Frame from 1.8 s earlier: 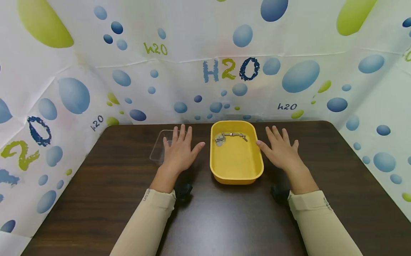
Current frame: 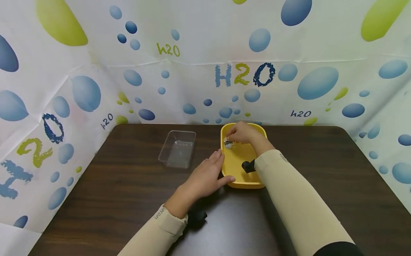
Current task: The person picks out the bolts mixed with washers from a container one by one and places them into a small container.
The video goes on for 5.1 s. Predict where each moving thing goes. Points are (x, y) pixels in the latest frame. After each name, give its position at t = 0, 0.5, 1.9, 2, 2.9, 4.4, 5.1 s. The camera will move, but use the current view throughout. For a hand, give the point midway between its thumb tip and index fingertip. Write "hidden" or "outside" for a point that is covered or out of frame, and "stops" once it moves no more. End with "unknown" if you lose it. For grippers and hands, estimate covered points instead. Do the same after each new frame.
silver bolt: (229, 142) (227, 141) (224, 137) (224, 134) (208, 122) (173, 150) (171, 156)
right hand: (222, 139) (221, 145) (218, 136) (218, 134) (203, 122) (168, 151) (167, 157)

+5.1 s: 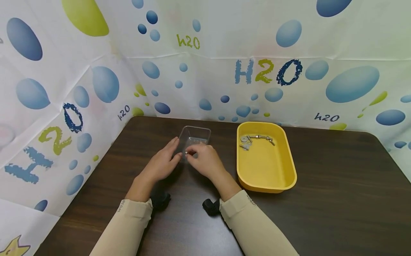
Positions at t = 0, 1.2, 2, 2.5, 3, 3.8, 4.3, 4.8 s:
silver bolt: (186, 153) (185, 157) (185, 156) (195, 143) stops
right hand: (181, 153) (180, 156) (179, 155) (181, 145) (200, 123) (240, 120) (245, 132) (252, 135)

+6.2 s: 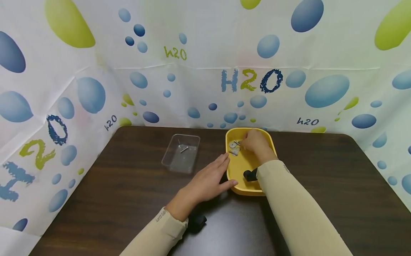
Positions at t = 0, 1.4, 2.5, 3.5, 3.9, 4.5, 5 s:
silver bolt: hidden (234, 139) (232, 131) (223, 121) (211, 121) (190, 129) (179, 145)
right hand: (238, 144) (229, 141) (227, 134) (216, 123) (205, 123) (183, 133) (173, 148)

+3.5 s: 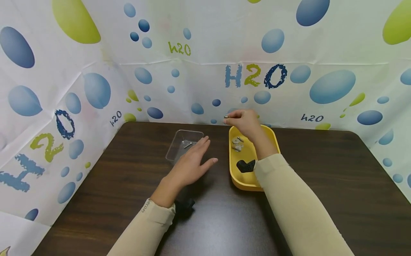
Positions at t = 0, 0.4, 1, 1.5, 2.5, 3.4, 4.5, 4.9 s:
silver bolt: (226, 117) (215, 117) (193, 125) (183, 140) (180, 154) (180, 158) (190, 159) (194, 160)
left hand: (209, 150) (189, 145) (175, 143) (171, 146) (170, 146) (170, 146) (201, 150) (221, 159)
right hand: (219, 119) (208, 119) (187, 129) (177, 143) (174, 157) (174, 154) (211, 121) (226, 123)

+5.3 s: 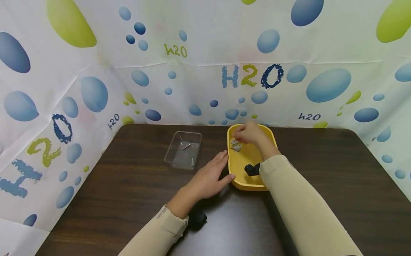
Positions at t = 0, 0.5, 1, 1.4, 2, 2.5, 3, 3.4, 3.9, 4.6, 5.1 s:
silver bolt: (235, 149) (235, 149) (234, 149) (233, 149) (232, 147) (232, 141) (231, 137) (227, 128) (220, 122) (199, 127) (186, 141)
right hand: (228, 136) (227, 145) (227, 149) (228, 150) (228, 148) (227, 141) (226, 138) (222, 128) (213, 124) (192, 129) (180, 142)

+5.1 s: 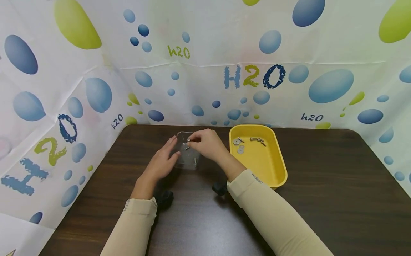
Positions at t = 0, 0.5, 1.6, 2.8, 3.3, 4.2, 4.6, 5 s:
silver bolt: (188, 141) (184, 152) (184, 157) hidden hidden (189, 148) stops
left hand: (174, 145) (171, 147) (170, 148) (171, 145) (194, 147) (231, 166) unknown
right hand: (183, 142) (178, 155) (179, 159) (184, 145) (216, 123) (235, 140) (235, 143) (236, 144)

